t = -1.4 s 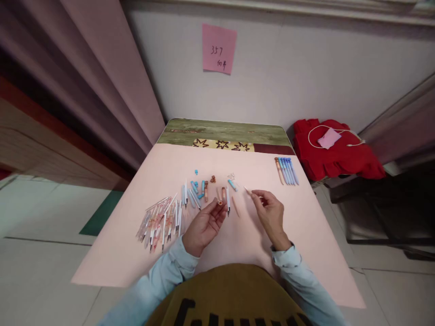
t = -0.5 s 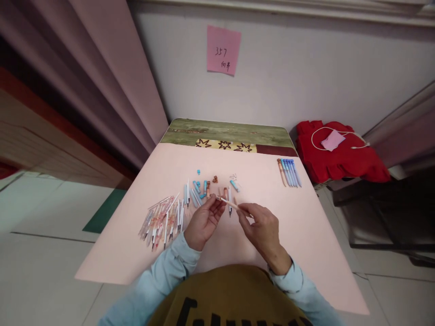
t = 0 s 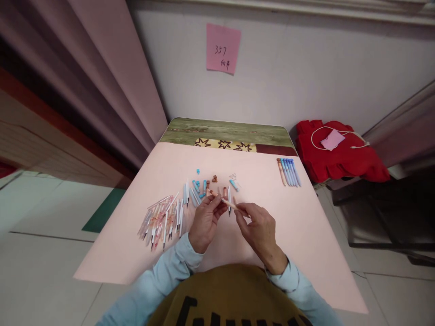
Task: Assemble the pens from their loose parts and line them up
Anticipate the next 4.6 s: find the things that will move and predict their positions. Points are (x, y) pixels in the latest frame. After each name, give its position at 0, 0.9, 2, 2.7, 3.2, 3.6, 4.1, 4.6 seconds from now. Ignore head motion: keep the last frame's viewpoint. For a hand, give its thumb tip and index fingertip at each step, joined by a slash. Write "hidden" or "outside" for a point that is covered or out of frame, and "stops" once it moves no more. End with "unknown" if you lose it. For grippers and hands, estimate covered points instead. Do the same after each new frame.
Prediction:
peach pen barrel: (233, 206) (230, 206) (234, 213) (228, 211) (232, 219) (232, 217) (234, 231) (235, 215)
orange patterned pen top section: (215, 195) (215, 192) (222, 194) (218, 191) (225, 194) (224, 195) (229, 212) (226, 204)
left hand: (222, 196)/(220, 197) (225, 198)/(225, 198) (228, 202)/(233, 204) (225, 199)/(227, 202) (230, 204)/(232, 208) (230, 203)/(229, 206) (233, 220)/(235, 224) (236, 212)/(237, 214)
right hand: (239, 210)/(238, 209) (236, 209)/(233, 208) (239, 207)/(229, 220) (229, 216)/(229, 218) (235, 220)/(229, 233) (229, 224)/(231, 222) (238, 237)/(230, 246) (237, 221)/(237, 221)

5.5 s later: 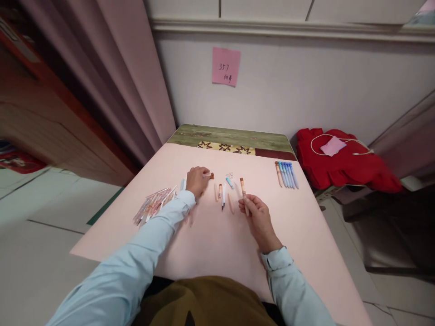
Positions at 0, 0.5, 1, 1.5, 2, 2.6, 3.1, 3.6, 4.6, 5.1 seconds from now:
peach pen barrel: (246, 205) (242, 198) (237, 200) (233, 200) (233, 202) (233, 202) (230, 202) (232, 203) (236, 197) (233, 200)
orange patterned pen top section: (243, 186) (236, 187) (229, 193) (224, 195) (224, 195) (224, 196) (221, 193) (222, 195) (219, 189) (218, 192)
brown pen topper: (209, 177) (216, 180) (219, 185) (216, 187) (217, 187) (218, 188) (215, 188) (217, 191) (210, 185) (212, 189)
left hand: (208, 176)/(209, 173) (219, 180)/(215, 179) (216, 184)/(220, 180) (213, 186)/(215, 185) (216, 188)/(218, 186) (217, 189)/(218, 188) (210, 185)/(215, 185) (216, 188)/(217, 191) (209, 185)/(206, 184) (212, 186)/(208, 184)
right hand: (245, 198)/(244, 198) (244, 198)/(241, 197) (241, 203)/(239, 200) (237, 205)/(234, 202) (237, 205)/(235, 201) (236, 205)/(233, 202) (236, 205)/(233, 202) (235, 206)/(232, 203) (251, 201)/(247, 194) (237, 205)/(236, 202)

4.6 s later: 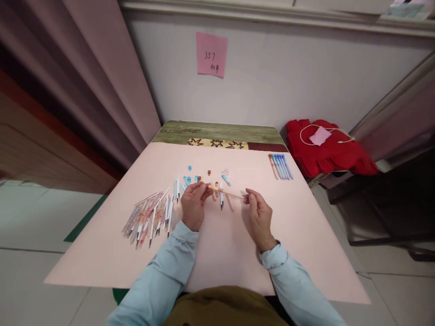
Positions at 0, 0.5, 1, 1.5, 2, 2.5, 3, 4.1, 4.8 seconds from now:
peach pen barrel: (235, 195) (232, 198) (229, 200) (227, 202) (227, 202) (227, 202) (238, 186) (269, 166) (271, 168)
orange patterned pen top section: (217, 188) (216, 192) (214, 193) (213, 193) (213, 193) (213, 194) (231, 173) (266, 159) (268, 160)
brown pen topper: (207, 186) (210, 189) (207, 189) (206, 189) (207, 189) (208, 190) (227, 165) (265, 153) (265, 154)
left hand: (206, 185)/(202, 184) (210, 186)/(204, 185) (206, 184)/(205, 186) (205, 184)/(205, 186) (204, 185)/(204, 186) (205, 184)/(206, 187) (211, 187)/(215, 189) (231, 201)/(231, 206) (232, 204)/(233, 210)
right hand: (251, 197)/(246, 191) (237, 203)/(236, 200) (236, 204)/(234, 202) (233, 205)/(232, 204) (233, 206)/(232, 205) (234, 206)/(232, 206) (244, 194)/(243, 194) (271, 171)/(271, 172) (272, 168)/(272, 172)

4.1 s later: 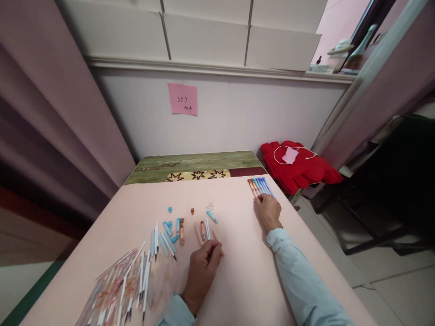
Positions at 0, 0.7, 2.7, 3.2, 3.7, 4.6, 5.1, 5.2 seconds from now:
right hand: (258, 199)/(258, 199) (258, 196)/(259, 199) (226, 226)/(228, 232) (226, 225)/(228, 231) (218, 243)/(224, 241) (223, 234)/(224, 237) (223, 233)/(223, 232) (223, 232)/(223, 230)

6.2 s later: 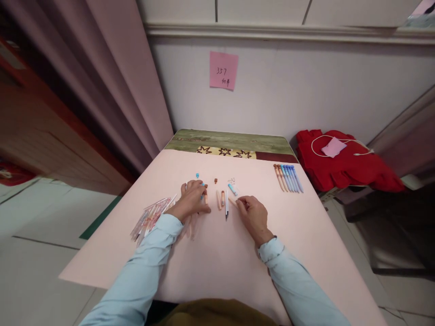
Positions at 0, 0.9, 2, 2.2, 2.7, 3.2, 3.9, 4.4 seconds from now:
orange patterned pen top section: (205, 196) (231, 181) (218, 174) (213, 174) (212, 172) (211, 170) stops
left hand: (209, 210)/(206, 196) (235, 199)/(233, 185) (222, 182)/(222, 186) (213, 179)/(215, 182) (216, 179)/(216, 181) (217, 179)/(218, 181) (216, 178)/(216, 180) (220, 181)/(220, 180)
right hand: (240, 201)/(238, 202) (238, 195)/(237, 197) (244, 193)/(242, 193) (248, 191)/(247, 192) (244, 192)/(242, 193) (236, 184)/(238, 184) (236, 186)/(236, 186) (234, 185)/(235, 187)

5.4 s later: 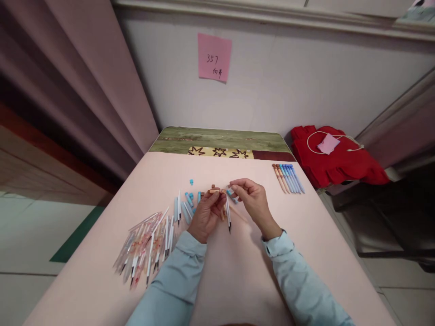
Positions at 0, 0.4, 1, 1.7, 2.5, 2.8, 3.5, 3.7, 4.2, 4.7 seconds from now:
right hand: (234, 185)/(232, 184) (229, 191)/(227, 188) (223, 194)/(223, 194) (243, 183)/(239, 182) (238, 184)/(236, 183) (228, 196)/(225, 194) (227, 197)/(223, 195) (240, 190)/(239, 185) (244, 190)/(241, 190) (239, 192)/(235, 193)

